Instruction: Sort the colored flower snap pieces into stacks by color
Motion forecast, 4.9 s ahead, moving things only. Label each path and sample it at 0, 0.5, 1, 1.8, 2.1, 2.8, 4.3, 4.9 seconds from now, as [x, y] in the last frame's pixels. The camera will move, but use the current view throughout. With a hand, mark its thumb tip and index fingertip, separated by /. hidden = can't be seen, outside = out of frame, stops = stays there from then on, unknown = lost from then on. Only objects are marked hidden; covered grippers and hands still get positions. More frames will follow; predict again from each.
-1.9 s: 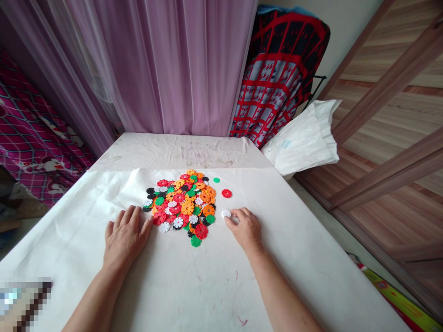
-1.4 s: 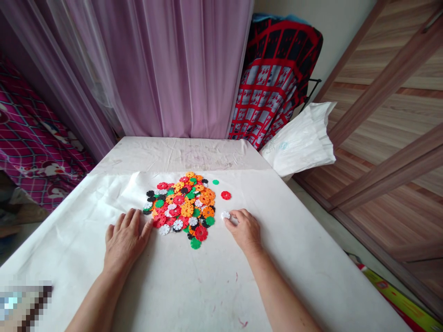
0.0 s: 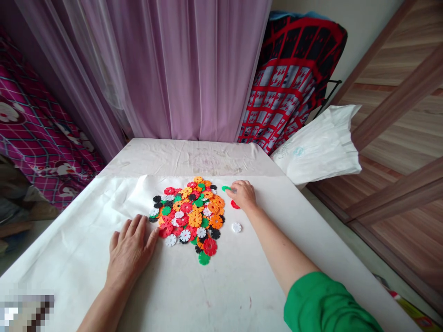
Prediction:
green flower snap piece: [204, 258] [204, 258] [204, 258] [204, 254] [224, 222] [226, 188] stops
red flower snap piece: [210, 246] [210, 246] [210, 246] [219, 234] [220, 235] [220, 235] [220, 237] [239, 202]
right hand: [227, 190]/[229, 191] [224, 190]/[226, 190] [223, 225]/[218, 226] [205, 258]/[206, 253] [225, 225]/[224, 219] [225, 189]/[227, 190] [218, 242]/[220, 235] [236, 205]/[239, 200]

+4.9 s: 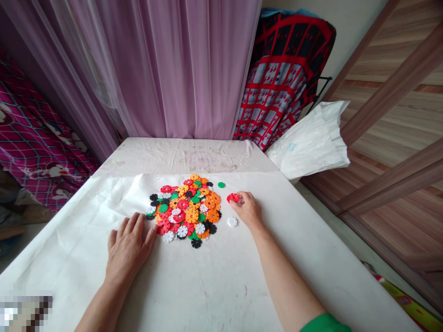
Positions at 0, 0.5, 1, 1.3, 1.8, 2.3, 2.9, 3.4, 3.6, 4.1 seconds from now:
orange flower snap piece: [213, 216] [213, 216] [213, 216] [213, 216] [213, 215] [246, 196] [243, 208] stops
orange flower snap piece: [213, 200] [213, 200] [213, 200] [213, 200] [213, 200] [213, 200] [213, 200] [213, 199] [213, 198] [253, 207]
right hand: [232, 201]/[235, 196] [231, 201]/[233, 197] [233, 200]/[235, 194] [229, 205]/[224, 205] [213, 220]/[211, 212] [245, 198]/[246, 196] [246, 211]/[242, 208] [215, 202]/[214, 197] [214, 201]/[212, 197] [253, 210]/[249, 203]

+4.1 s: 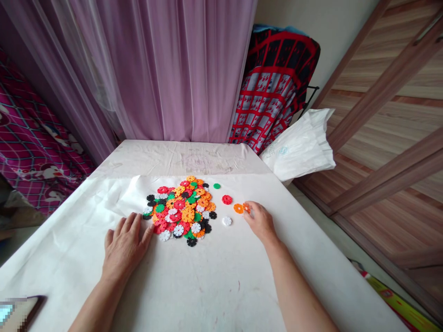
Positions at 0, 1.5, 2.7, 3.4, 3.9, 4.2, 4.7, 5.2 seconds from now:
white flower snap piece: hidden [227, 220] [222, 231] [222, 231] [222, 231] [222, 231] [222, 231] hidden
black flower snap piece: [213, 215] [213, 215] [216, 213] [225, 186] stops
white flower snap piece: [196, 228] [196, 228] [196, 228] [196, 228] [196, 228] [197, 228] [230, 223] [222, 229]
right hand: [247, 210]/[244, 204] [228, 225]/[224, 218] [217, 216]/[216, 212] [227, 186]/[225, 188] [200, 229]/[197, 228] [197, 231]/[194, 227] [229, 226]/[227, 219] [226, 233]/[220, 224]

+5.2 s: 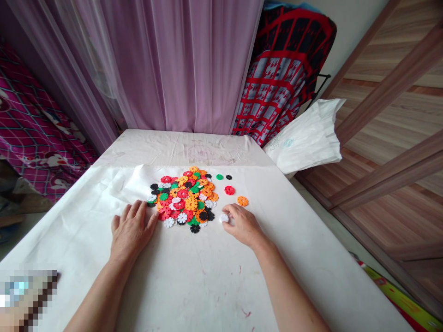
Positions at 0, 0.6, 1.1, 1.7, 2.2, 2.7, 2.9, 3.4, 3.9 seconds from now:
orange flower snap piece: [200, 216] [200, 216] [200, 216] [194, 222] [241, 198] [243, 200] stops
right hand: [228, 222]/[222, 213] [217, 220]/[212, 213] [208, 218]/[203, 219] [194, 226]/[197, 221] [241, 201]/[241, 195] [244, 204]/[243, 199] [241, 203]/[243, 195] [218, 202]/[215, 200] [188, 211]/[186, 202]

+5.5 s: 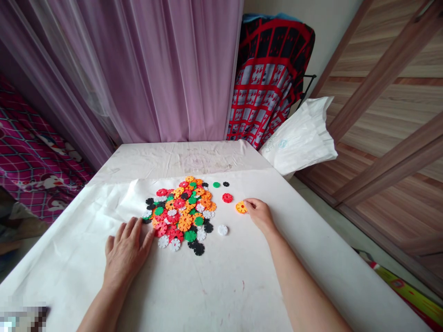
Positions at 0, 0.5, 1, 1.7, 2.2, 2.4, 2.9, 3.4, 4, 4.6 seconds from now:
orange flower snap piece: [185, 222] [185, 222] [185, 222] [186, 221] [244, 205] [243, 205] [242, 206] stops
green flower snap piece: [199, 221] [199, 221] [199, 221] [199, 221] [199, 221] [199, 221] [199, 221] [200, 221] [218, 196] [217, 186]
right hand: [244, 201]/[242, 202] [239, 210]/[238, 202] [217, 208]/[215, 210] [184, 223]/[186, 217] [248, 207]/[245, 202] [244, 207]/[241, 206] [240, 205]/[236, 205] [197, 225]/[196, 220] [220, 195]/[215, 195] [220, 181]/[219, 183]

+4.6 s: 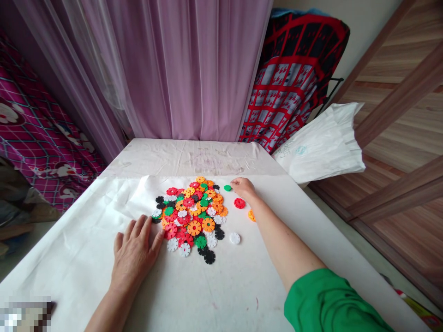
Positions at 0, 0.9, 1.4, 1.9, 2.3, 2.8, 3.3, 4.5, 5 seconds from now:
green flower snap piece: [200, 242] [200, 242] [201, 239] [198, 238] [232, 187] [229, 187] stops
black flower snap piece: [209, 256] [209, 256] [209, 256] [209, 256] [209, 256] [209, 256] [209, 256] [220, 249] [246, 186]
left hand: [159, 228]/[151, 217] [161, 229]/[151, 217] [160, 228]/[153, 216] [161, 228]/[152, 217] [161, 228]/[151, 217] [159, 229]/[151, 217] [159, 229]/[151, 217] [198, 255]/[203, 246] [207, 243]/[207, 233]
right hand: [231, 184]/[230, 185] [225, 188]/[227, 185] [202, 243]/[205, 237] [202, 241]/[200, 245] [234, 185]/[232, 185] [235, 184]/[229, 183] [233, 191]/[224, 189] [229, 250]/[221, 250] [249, 186]/[248, 186]

